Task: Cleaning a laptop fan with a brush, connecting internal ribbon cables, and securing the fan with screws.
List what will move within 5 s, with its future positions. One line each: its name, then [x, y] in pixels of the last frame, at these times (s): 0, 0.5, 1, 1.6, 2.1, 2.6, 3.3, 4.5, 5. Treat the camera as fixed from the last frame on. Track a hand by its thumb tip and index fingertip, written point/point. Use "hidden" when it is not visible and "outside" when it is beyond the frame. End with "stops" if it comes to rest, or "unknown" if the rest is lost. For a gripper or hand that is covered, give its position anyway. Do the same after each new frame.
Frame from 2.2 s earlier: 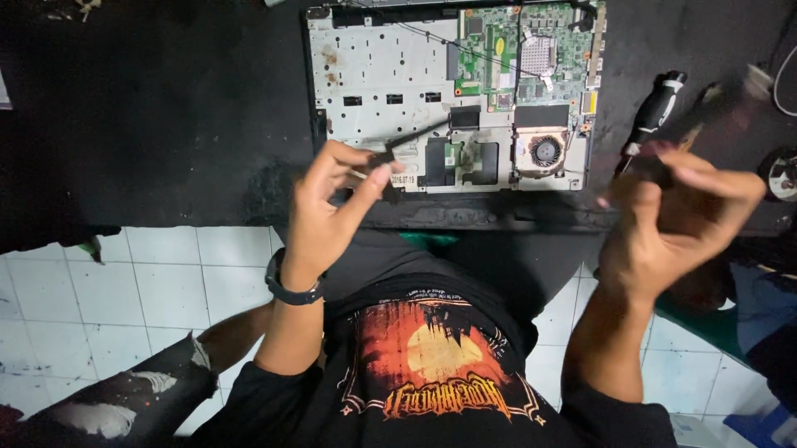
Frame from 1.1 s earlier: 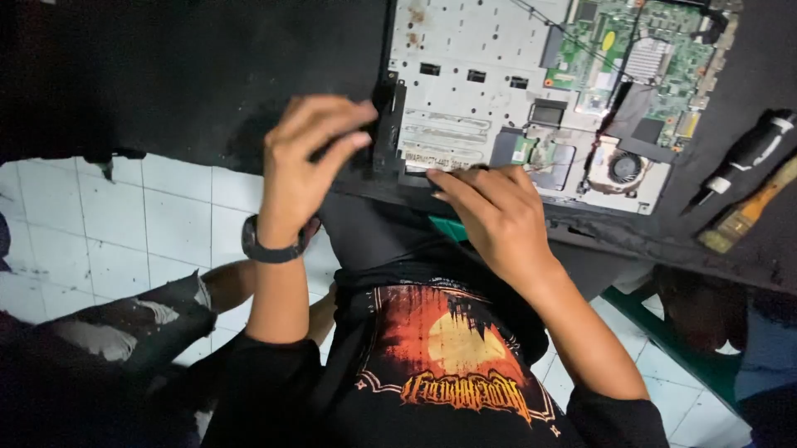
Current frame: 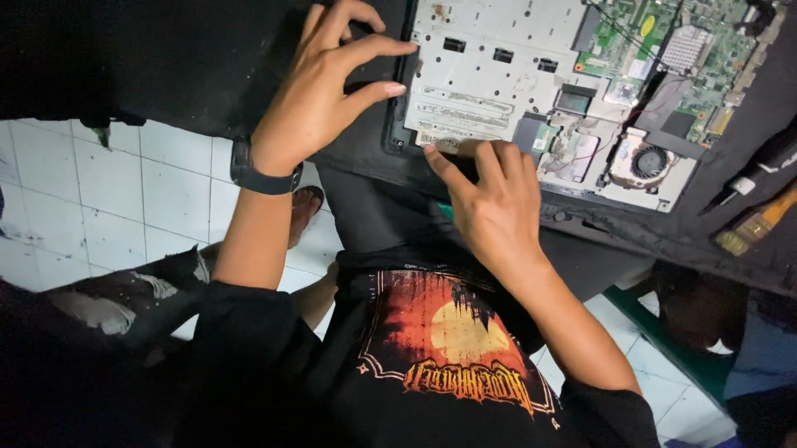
black L-shaped laptop speaker: [400, 118] [404, 116] [409, 105] stops
black L-shaped laptop speaker: [666, 98] [666, 98] [655, 106] [658, 199] [656, 185] [631, 153] [616, 176] [677, 241] [689, 245]
left hand: [401, 87]/[409, 51] [457, 105]/[472, 68] [674, 157]/[659, 114] [686, 181]/[667, 177] [677, 187]/[664, 184] [644, 221]/[654, 214] [613, 191]/[618, 183] [683, 229]/[703, 216] [699, 241]/[709, 229]
right hand: [469, 167]/[430, 147] [683, 127]/[715, 114] [653, 130]/[687, 130] [675, 228]/[678, 223] [670, 202]/[710, 189] [698, 191]/[672, 174] [655, 183]/[663, 167] [698, 255]/[654, 213] [689, 247]/[717, 179]

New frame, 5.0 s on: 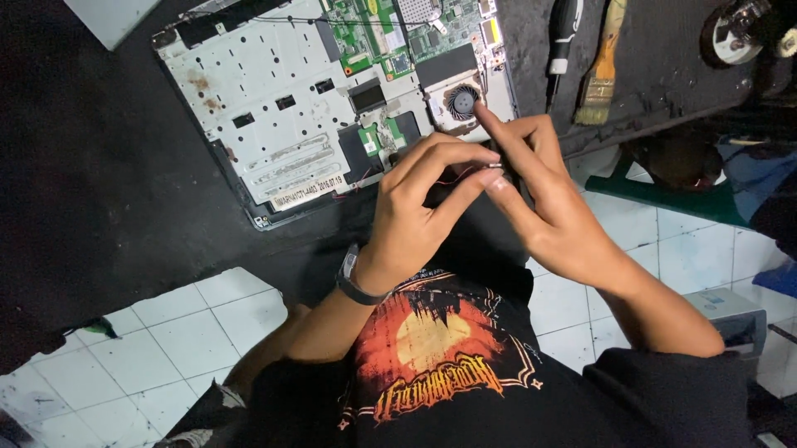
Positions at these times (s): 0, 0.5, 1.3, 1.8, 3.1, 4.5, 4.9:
black L-shaped laptop speaker: [508, 169] [520, 172] [513, 181] [507, 166] [500, 100] [491, 106] [496, 112]
left hand: [488, 172]/[489, 157] [471, 167]/[477, 151] [473, 171]/[482, 157] [482, 168]/[483, 165] [472, 132]/[472, 118] [476, 135]/[470, 123] [455, 144]/[464, 124]
right hand: [490, 179]/[481, 105] [499, 174]/[508, 154] [494, 181]/[504, 166] [506, 165]/[513, 153] [498, 72]/[503, 65] [495, 66]/[493, 54] [507, 76]/[526, 70]

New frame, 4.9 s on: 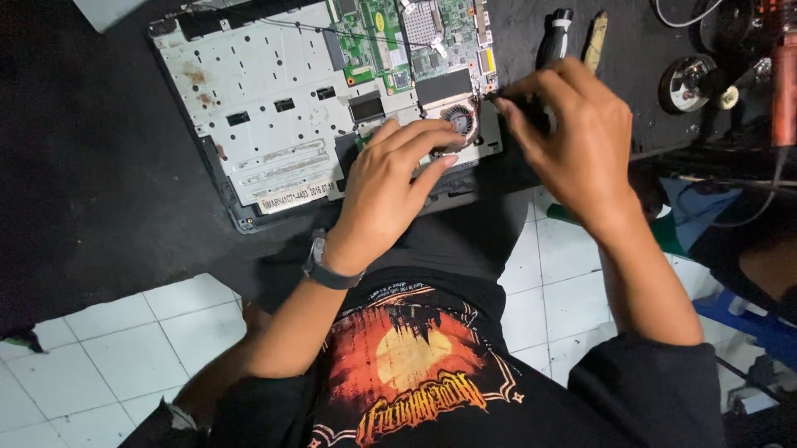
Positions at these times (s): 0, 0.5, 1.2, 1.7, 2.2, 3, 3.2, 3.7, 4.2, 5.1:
black and white screwdriver: [554, 40] [554, 40] [554, 40] [554, 40] [554, 40] [554, 40] [554, 40] [554, 40] [546, 57] [604, 99]
left hand: [452, 157]/[462, 139] [457, 158]/[455, 124] [453, 162]/[456, 124] [448, 158]/[455, 125] [448, 154]/[451, 122] [425, 110]/[426, 85] [411, 113]/[414, 93] [387, 122]/[384, 97] outside [227, 103]/[235, 119]
right hand: [503, 100]/[520, 96] [502, 112]/[517, 105] [498, 111]/[514, 103] [494, 115]/[510, 105] [488, 136]/[507, 119] [463, 81]/[478, 78] [451, 73]/[466, 71] [472, 84]/[469, 85] [550, 90]/[565, 59] [573, 121]/[660, 54]

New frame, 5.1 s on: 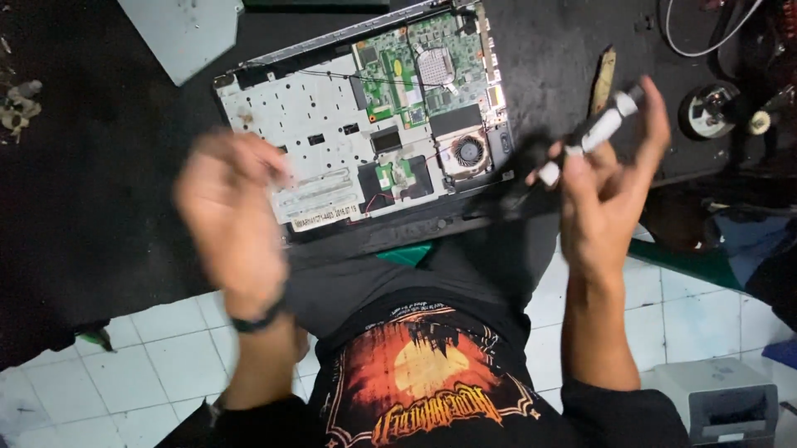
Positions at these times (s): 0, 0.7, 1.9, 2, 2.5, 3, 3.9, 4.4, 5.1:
black and white screwdriver: [595, 132] [573, 244] [563, 237] [583, 223] [565, 109] [553, 109] [540, 112] [542, 106] [538, 113]
tiny screw: hidden [462, 208] [475, 197] hidden hidden hidden hidden hidden hidden
left hand: [259, 144]/[266, 155] [448, 202]/[463, 205] [465, 195]/[482, 194] [460, 193]/[482, 182] [508, 231]/[514, 162] stops
right hand: [567, 152]/[653, 88] [527, 236]/[608, 234] [513, 219]/[618, 229] [536, 209]/[668, 237] [542, 116]/[614, 89] [510, 122]/[571, 93] [521, 126]/[565, 102] [515, 124]/[567, 92] [525, 127]/[564, 99]

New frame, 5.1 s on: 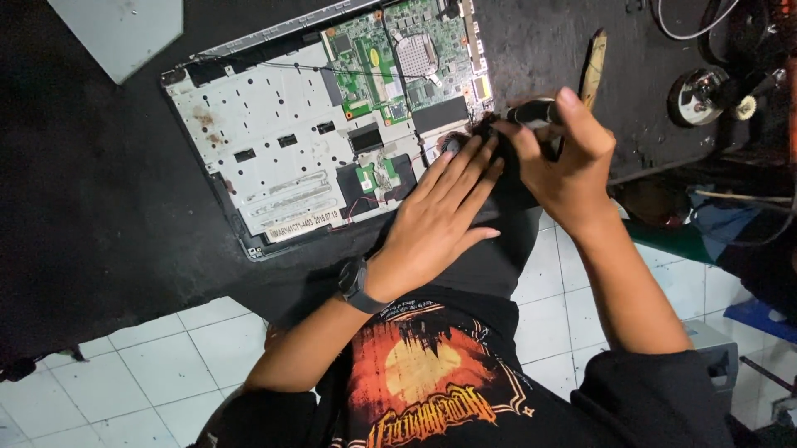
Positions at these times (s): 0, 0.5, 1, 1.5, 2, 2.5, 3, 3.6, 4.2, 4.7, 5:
black and white screwdriver: [533, 112] [537, 103] [542, 111] [536, 114] [565, 61] [510, 79] [493, 84] [494, 82] [559, 225] [545, 223] [572, 268]
left hand: [502, 231]/[501, 161] [501, 232]/[500, 162] [504, 231]/[501, 161] [505, 231]/[501, 161] [502, 230]/[505, 161] [502, 230]/[503, 161] [501, 232]/[501, 164] [502, 231]/[502, 164] [109, 14]/[85, 16] unknown
right hand: [516, 124]/[563, 99] [506, 127]/[569, 88] [506, 121]/[574, 97] [517, 122]/[572, 106] [545, 113]/[515, 93] [497, 112]/[493, 108] [501, 101]/[501, 108] [504, 98]/[499, 111] [540, 242]/[598, 183] [526, 235]/[597, 183] [521, 273]/[529, 236]

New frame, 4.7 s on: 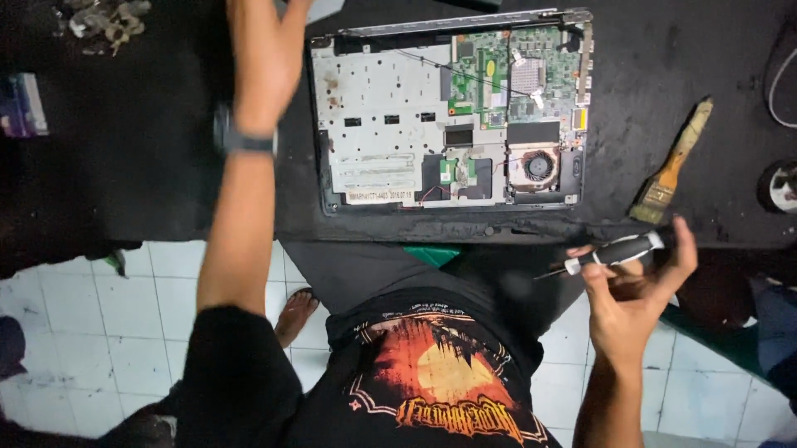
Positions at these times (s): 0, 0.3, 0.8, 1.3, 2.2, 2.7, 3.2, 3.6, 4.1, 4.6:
black and white screwdriver: [615, 251] [643, 286] [592, 280] [582, 275] [426, 198] [400, 210] [385, 218] [389, 208] [389, 217] [392, 209]
right hand: [592, 258]/[679, 225] [593, 275]/[604, 252] [550, 274]/[620, 261] [525, 263]/[578, 234] [418, 203]/[436, 189] [390, 212]/[392, 210] [396, 204]/[365, 219] [389, 217]/[377, 214] [404, 213]/[380, 224] [391, 213]/[382, 210]

